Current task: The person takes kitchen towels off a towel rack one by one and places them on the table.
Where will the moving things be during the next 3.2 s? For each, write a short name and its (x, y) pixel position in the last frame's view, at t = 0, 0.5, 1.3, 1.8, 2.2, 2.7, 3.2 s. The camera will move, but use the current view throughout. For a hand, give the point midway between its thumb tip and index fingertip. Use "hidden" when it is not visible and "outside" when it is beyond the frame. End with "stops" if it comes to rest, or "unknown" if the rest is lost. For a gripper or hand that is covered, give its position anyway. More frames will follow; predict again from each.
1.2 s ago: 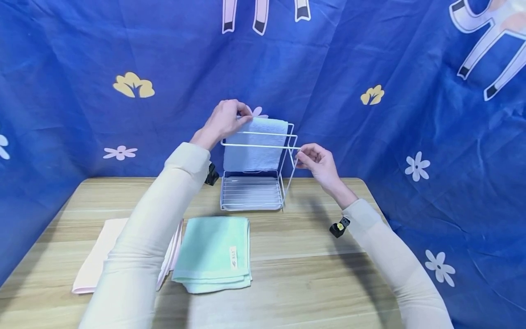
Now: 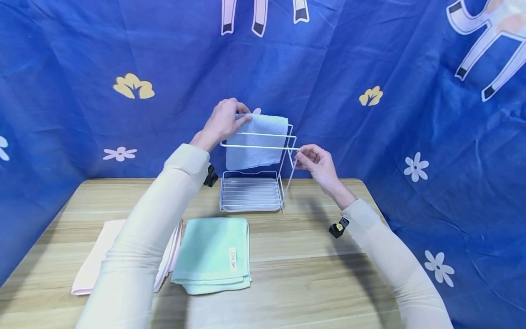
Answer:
light blue towel: (256, 142) (255, 135) (255, 121) (258, 112) (257, 111) (247, 119) (241, 140)
left hand: (236, 115) (235, 108) (229, 96) (228, 87) (221, 85) (212, 86) (209, 104)

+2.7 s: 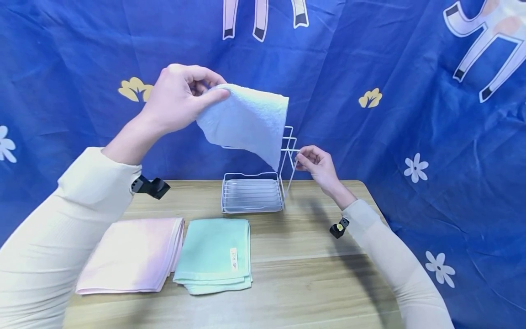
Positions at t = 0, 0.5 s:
light blue towel: (247, 121) (241, 141)
left hand: (213, 88) (210, 106)

